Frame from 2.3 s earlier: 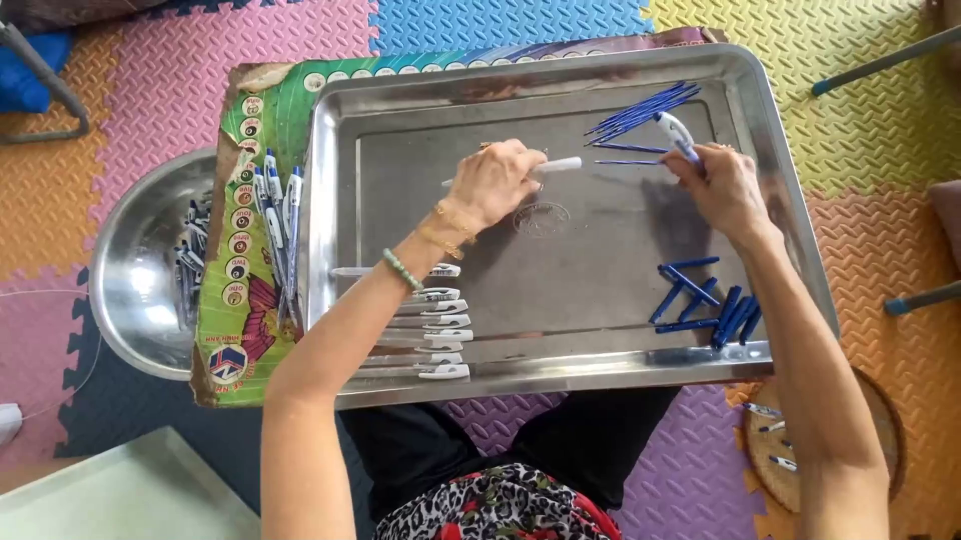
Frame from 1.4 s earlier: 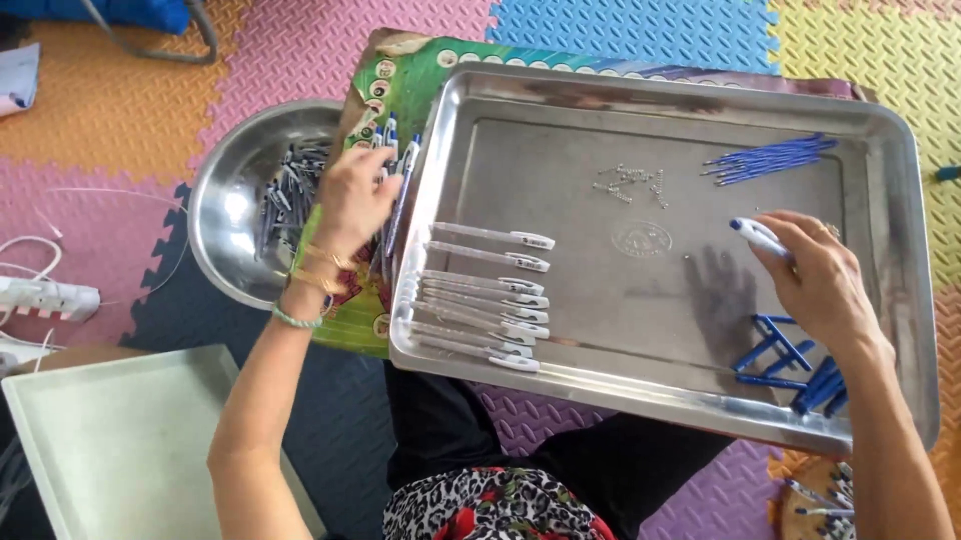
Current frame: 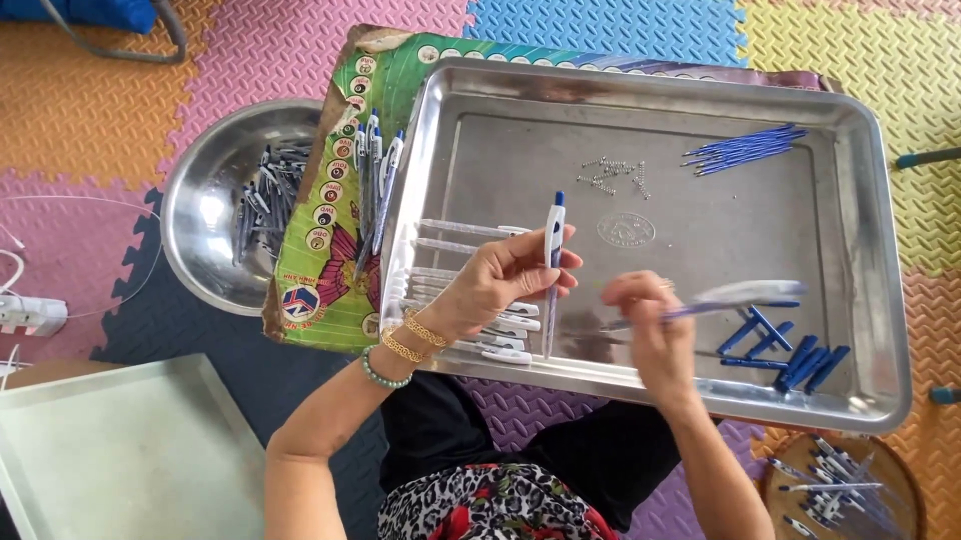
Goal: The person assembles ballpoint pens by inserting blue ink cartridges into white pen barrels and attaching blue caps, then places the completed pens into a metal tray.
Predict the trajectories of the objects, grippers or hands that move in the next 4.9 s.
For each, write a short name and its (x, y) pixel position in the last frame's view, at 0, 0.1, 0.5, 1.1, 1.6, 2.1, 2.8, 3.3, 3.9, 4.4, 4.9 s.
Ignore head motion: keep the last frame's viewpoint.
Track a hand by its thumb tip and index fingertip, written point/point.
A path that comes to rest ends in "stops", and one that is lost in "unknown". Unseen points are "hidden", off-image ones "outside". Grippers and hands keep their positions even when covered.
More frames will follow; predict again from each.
white and blue ballpoint pen: (713, 305) (762, 316) (708, 325) (702, 315) (705, 337) (701, 336) (714, 339) (699, 354) (711, 291) (882, 250) (759, 237)
white pen barrel: (553, 273) (558, 282) (581, 296) (580, 308) (585, 312) (586, 315) (591, 316) (591, 310) (595, 338) (579, 347) (616, 227)
blue pen plunger cap: hidden hidden hidden hidden hidden hidden hidden hidden (653, 287) (761, 283) hidden
left hand: (556, 271)/(571, 228) (559, 282)/(578, 239) (581, 303)/(600, 259) (584, 315)/(595, 269) (592, 314)/(604, 274) (593, 319)/(600, 274) (595, 314)/(610, 276) (599, 311)/(601, 267) (602, 344)/(639, 290) (583, 354)/(642, 296) (634, 242)/(642, 253)
right hand: (637, 289)/(601, 301) (715, 298)/(646, 312) (601, 293)/(616, 290) (599, 293)/(605, 290) (609, 302)/(619, 297) (604, 301)/(619, 299) (622, 303)/(633, 306) (602, 299)/(618, 308) (659, 287)/(642, 271) (808, 264)/(786, 272) (706, 243)/(678, 227)

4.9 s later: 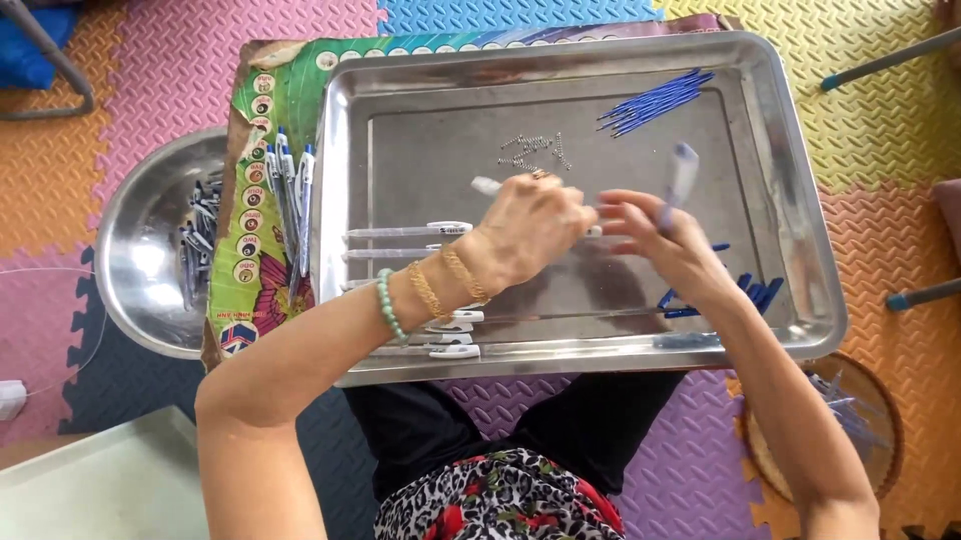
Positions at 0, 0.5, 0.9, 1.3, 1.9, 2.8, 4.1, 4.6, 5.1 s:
white and blue ballpoint pen: (676, 192) (661, 166) (637, 182) (598, 212) (641, 164) (683, 243) (607, 297) (607, 284) (609, 285)
white pen barrel: (536, 207) (468, 163) (407, 222) (390, 229) stops
white pen barrel: hidden hidden hidden hidden hidden (267, 217) (490, 295) (492, 302) (499, 299)
thin blue ink cartridge: hidden (583, 189) (594, 193) (555, 217) (648, 128) hidden hidden hidden hidden
left hand: (563, 218)/(572, 227) (488, 174)/(509, 184) (417, 227)/(432, 218) (526, 225)/(530, 216) (389, 142)/(396, 121) (266, 223)/(258, 199) (499, 301)/(511, 262) (502, 306)/(512, 266) (509, 298)/(522, 262)
right hand: (627, 207)/(601, 195) (620, 203)/(607, 196) (628, 203)/(633, 212) (597, 221)/(584, 216) (673, 161)/(656, 149) (635, 233)/(621, 235) (514, 278)/(524, 277) (515, 277)/(522, 276) (524, 271)/(533, 270)

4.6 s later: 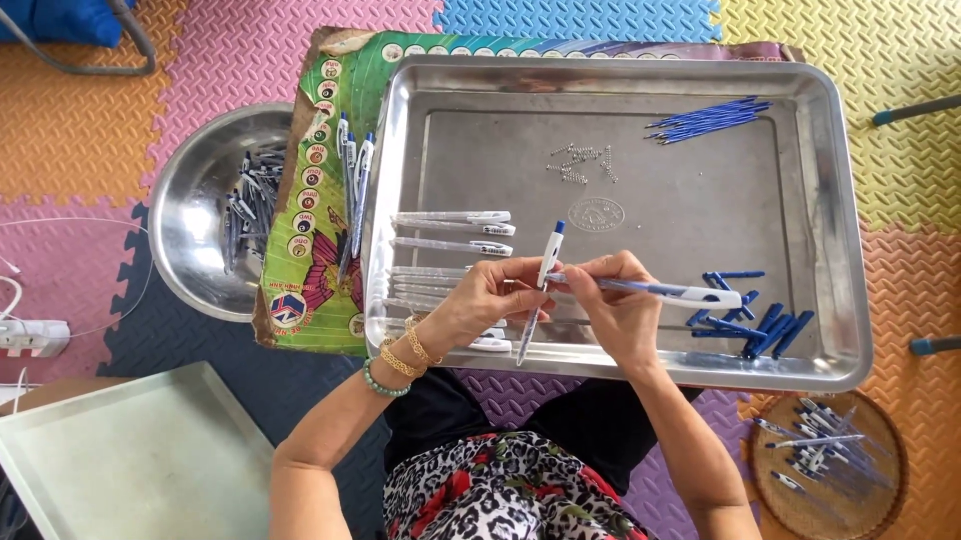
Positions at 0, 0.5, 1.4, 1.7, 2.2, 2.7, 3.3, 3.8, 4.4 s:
white and blue ballpoint pen: (653, 289) (655, 291) (610, 346) (701, 292) (741, 214) (782, 250) (710, 172) (736, 149) (677, 144)
white pen barrel: (539, 294) (543, 293) (550, 296) (554, 299) (547, 326) (540, 251) (547, 174) (470, 185) (461, 210)
thin blue ink cartridge: hidden hidden hidden hidden hidden hidden (635, 201) (699, 174) hidden
blue pen plunger cap: hidden hidden hidden hidden (648, 262) (728, 276) hidden hidden hidden
left hand: (549, 299)/(560, 263) (555, 293)/(570, 259) (565, 300)/(572, 263) (561, 305)/(576, 270) (558, 333)/(589, 290) (548, 248)/(562, 246) (555, 179)/(564, 191) (478, 194)/(493, 183) (450, 197)/(464, 172)
right hand: (563, 273)/(569, 273) (572, 268)/(581, 269) (562, 294)/(569, 304) (639, 259)/(621, 261) (692, 227)/(668, 255) (768, 263)/(763, 256) (669, 201)/(664, 204) (728, 167)/(739, 182) (688, 155)/(679, 136)

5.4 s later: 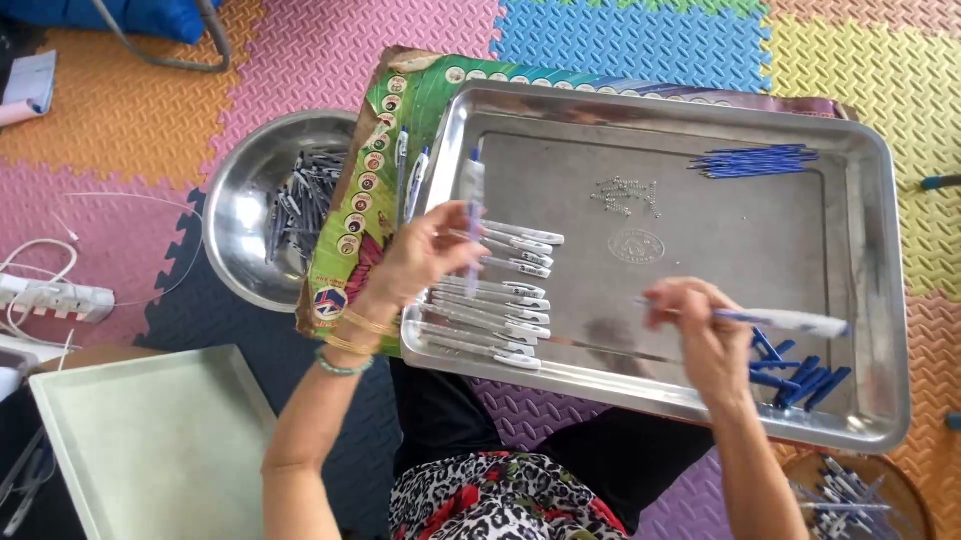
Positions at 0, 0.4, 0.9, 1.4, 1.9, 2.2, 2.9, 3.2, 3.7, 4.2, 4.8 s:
white and blue ballpoint pen: (751, 316) (685, 307) (688, 315) (692, 335) (763, 313) (709, 262) (799, 304) (716, 231) (749, 193) (780, 177) (693, 348)
white pen barrel: (473, 222) (562, 267) (576, 284) (584, 293) (587, 310) (601, 333) (590, 274) (609, 236) (481, 216) (473, 221) (501, 216)
thin blue ink cartridge: hidden hidden hidden hidden hidden hidden hidden hidden (695, 208) (727, 193) (745, 189)
bunch of blue pen caps: (796, 375) (796, 375) (796, 375) (796, 375) (796, 375) (796, 375) (796, 375) (796, 375) (796, 375) (796, 375) (775, 367)
left hand: (485, 256)/(483, 210) (570, 283)/(575, 247) (583, 302)/(593, 259) (589, 309)/(593, 262) (588, 322)/(605, 286) (596, 348)/(625, 296) (595, 268)/(609, 274) (612, 244)/(622, 250) (488, 221)/(502, 211) (572, 215)/(581, 190) (511, 243)/(507, 214)
right hand: (687, 289)/(657, 306) (595, 278)/(612, 281) (603, 281)/(619, 283) (608, 291)/(623, 295) (682, 275)/(659, 271) (654, 278)/(649, 289) (769, 302)/(772, 306) (664, 246)/(638, 248) (728, 210)/(725, 216) (763, 191)/(761, 201) (722, 342)/(699, 312)

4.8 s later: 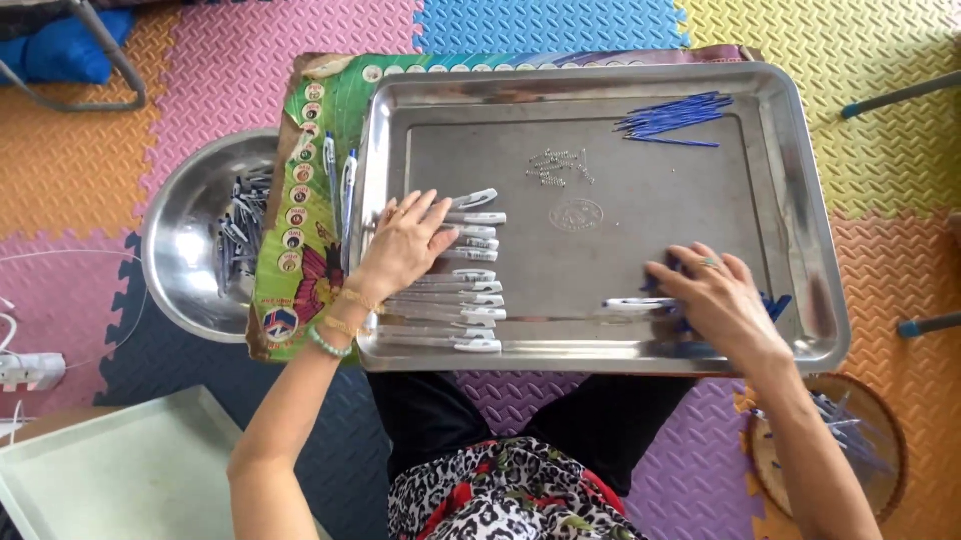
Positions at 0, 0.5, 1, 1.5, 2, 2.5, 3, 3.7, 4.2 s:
white and blue ballpoint pen: (649, 305) (705, 289) (709, 303) (718, 318) (689, 300) (631, 262) (632, 258) (646, 206) (703, 135)
white pen barrel: (347, 207) (347, 207) (346, 201) (328, 187) (493, 222) (520, 255) (524, 259) (526, 271) (517, 309)
bunch of blue pen caps: (718, 307) (706, 312) (710, 330) (708, 328) (736, 322) stops
left hand: (458, 234)/(451, 205) (343, 183)/(340, 164) (357, 188)/(342, 176) (328, 183)/(333, 192) (498, 229)/(506, 213) (529, 257)/(543, 236) (534, 261)/(545, 237) (532, 273)/(547, 250) (531, 315)/(560, 257)
right hand: (674, 293)/(649, 269) (736, 300)/(712, 270) (722, 299)/(721, 285) (722, 296)/(722, 290) (607, 260)/(600, 288) (547, 242)/(559, 239) (546, 244)/(559, 243) (595, 207)/(578, 209) (662, 154)/(649, 176)

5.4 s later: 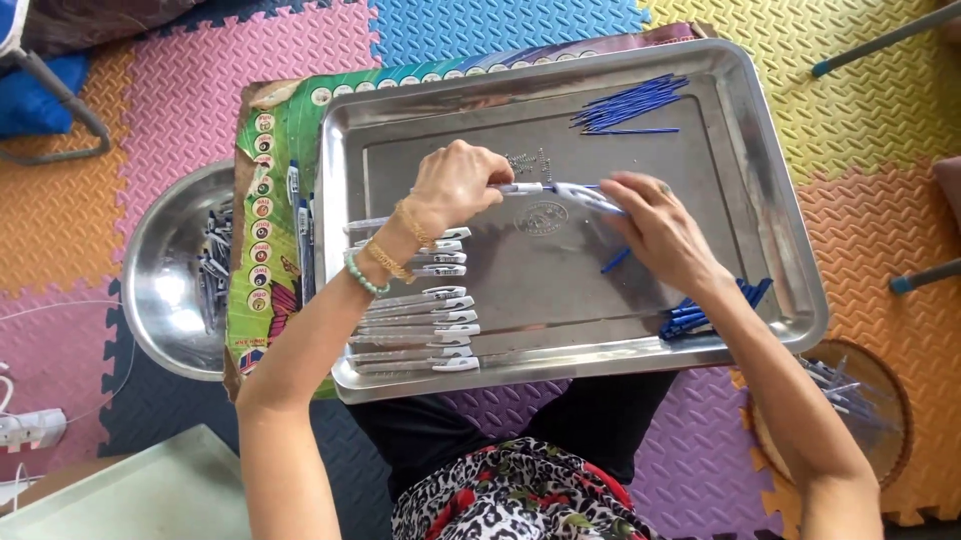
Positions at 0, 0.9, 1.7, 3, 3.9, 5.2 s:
white and blue ballpoint pen: (593, 199) (607, 233) (581, 296) (608, 239) (698, 244) (600, 252)
white pen barrel: (488, 189) (414, 211) (438, 181) (402, 184) stops
white and blue ballpoint pen: (306, 252) (306, 252) (306, 252) (306, 252) (303, 262) (468, 282)
thin blue ink cartridge: (563, 189) (597, 290) (577, 265) (612, 154) stops
left hand: (499, 195)/(511, 182) (433, 210)/(441, 197) (457, 187)/(459, 192) (312, 205)/(311, 193) (314, 236)/(305, 239) (486, 274)/(505, 242)
right hand: (608, 220)/(601, 186) (617, 259)/(617, 249) (615, 286)/(597, 278) (628, 243)/(621, 231) (677, 256)/(654, 269) (511, 250)/(533, 247)

